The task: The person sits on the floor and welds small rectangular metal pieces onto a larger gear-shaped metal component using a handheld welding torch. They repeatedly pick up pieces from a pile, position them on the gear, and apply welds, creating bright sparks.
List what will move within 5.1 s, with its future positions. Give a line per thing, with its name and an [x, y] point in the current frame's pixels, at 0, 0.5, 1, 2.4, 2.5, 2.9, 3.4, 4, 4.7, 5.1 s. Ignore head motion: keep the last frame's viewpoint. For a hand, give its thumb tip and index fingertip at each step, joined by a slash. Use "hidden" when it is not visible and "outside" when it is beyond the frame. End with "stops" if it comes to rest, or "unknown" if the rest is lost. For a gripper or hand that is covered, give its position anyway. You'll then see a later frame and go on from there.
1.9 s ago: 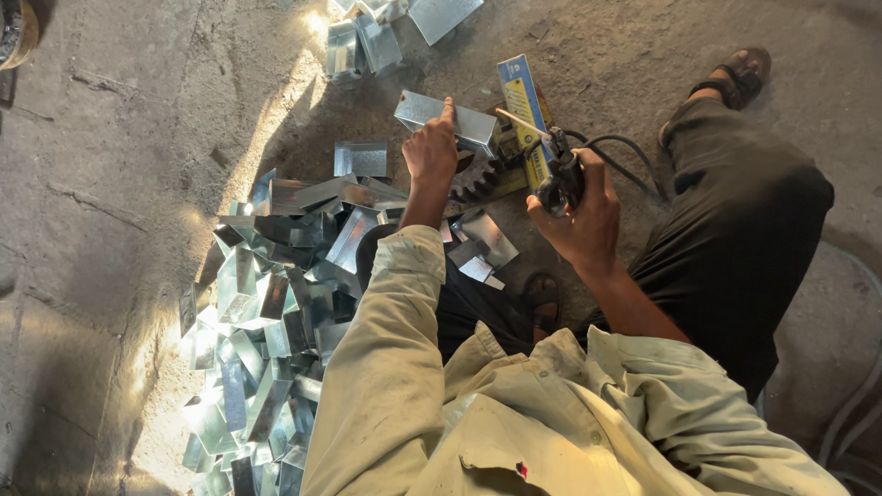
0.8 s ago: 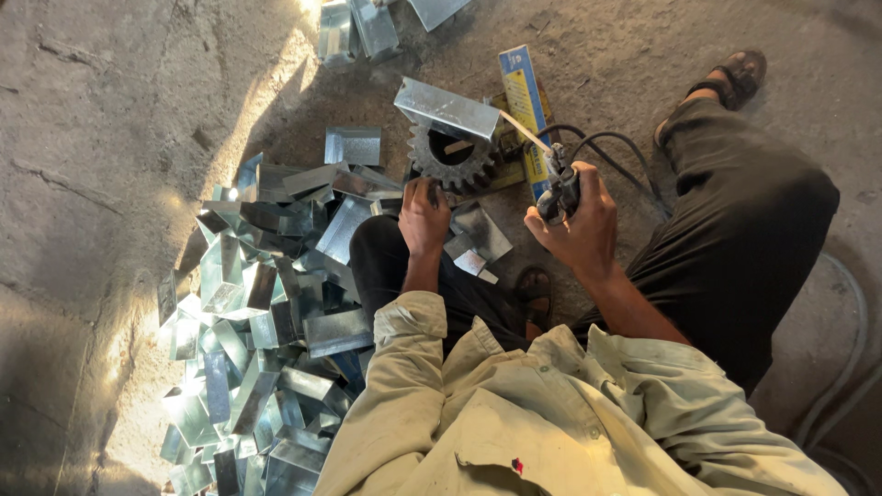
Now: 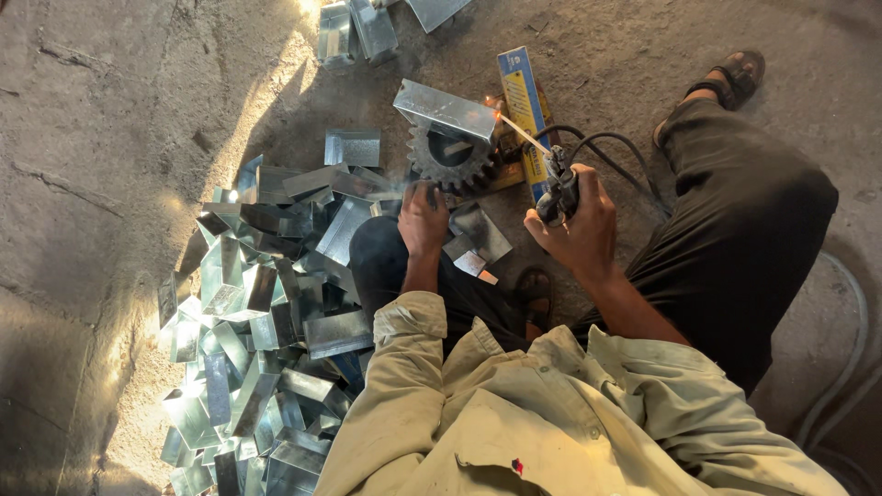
welding electrode holder with rod: [560, 189] [558, 188] [598, 163] [570, 161] [573, 160] [581, 166] [585, 162] [555, 166] stops
galvanized metal channel piece: hidden hidden hidden hidden hidden [293, 254] [413, 137] [442, 127] stops
left hand: [438, 190]/[431, 184] [438, 193]/[434, 186] [446, 154]/[437, 112] [292, 320]/[244, 325] [289, 310]/[245, 306] [293, 258]/[261, 258] [476, 106]/[461, 93] [432, 189]/[417, 172] [449, 207]/[444, 195] [450, 207]/[448, 197]
right hand: [530, 211]/[568, 171] [530, 211]/[566, 172] [557, 185]/[599, 152] [534, 191]/[568, 164] [537, 188]/[570, 161] [545, 185]/[580, 155] [547, 179]/[584, 151] [521, 186]/[558, 146] [518, 185]/[553, 151] [521, 185]/[553, 153]

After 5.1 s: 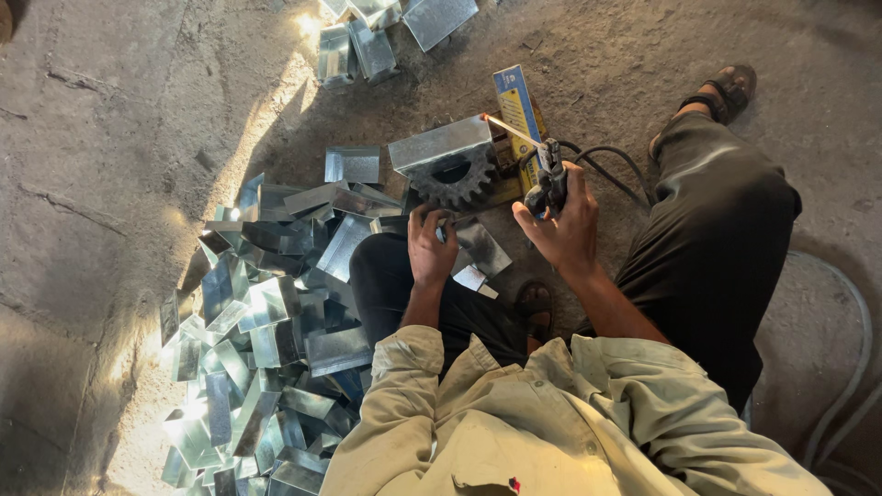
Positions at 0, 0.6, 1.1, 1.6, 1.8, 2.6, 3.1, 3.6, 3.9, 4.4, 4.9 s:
galvanized metal channel piece: [440, 145] [440, 145] [440, 145] [442, 114] [421, 113] [432, 125] stops
left hand: [447, 223]/[446, 214] [450, 224]/[447, 216] [427, 206]/[414, 188] [444, 142]/[416, 127] [410, 112]/[413, 112] [428, 132]/[429, 146] [430, 134]/[427, 151] [428, 134]/[432, 152] [429, 138]/[432, 154] [430, 133]/[431, 148] [427, 132]/[431, 133]

